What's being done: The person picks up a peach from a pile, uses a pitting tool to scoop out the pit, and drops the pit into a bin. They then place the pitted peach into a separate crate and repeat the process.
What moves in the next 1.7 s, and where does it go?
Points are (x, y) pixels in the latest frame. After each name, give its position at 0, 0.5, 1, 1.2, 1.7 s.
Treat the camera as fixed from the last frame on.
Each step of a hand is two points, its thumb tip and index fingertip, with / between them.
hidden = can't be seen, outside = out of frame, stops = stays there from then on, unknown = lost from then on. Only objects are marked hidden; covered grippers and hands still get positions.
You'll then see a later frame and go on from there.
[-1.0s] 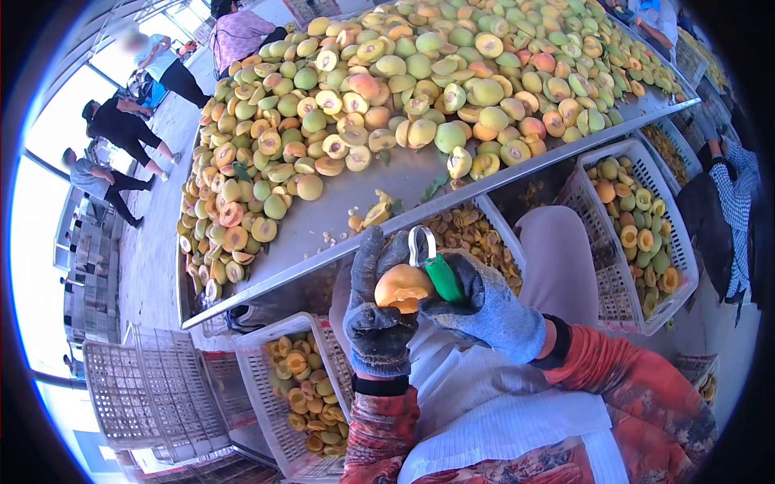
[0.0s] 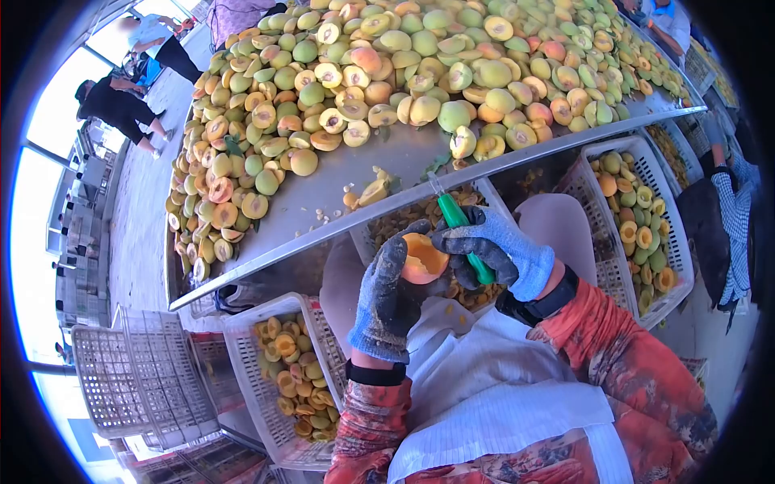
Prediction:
orange peach half: (423, 258) (387, 260) (391, 261) (393, 263) (400, 239)
green-handled pitting tool: (461, 230) (427, 276) (416, 288) (422, 294) (449, 270)
left hand: (399, 245)/(423, 230) (376, 241)/(380, 219) (377, 239)/(382, 227) (366, 238)/(385, 226) (370, 211)/(397, 202)
right hand: (447, 240)/(435, 233) (435, 297)/(436, 259) (437, 300)/(420, 271) (430, 310)/(424, 282) (459, 302)/(432, 275)

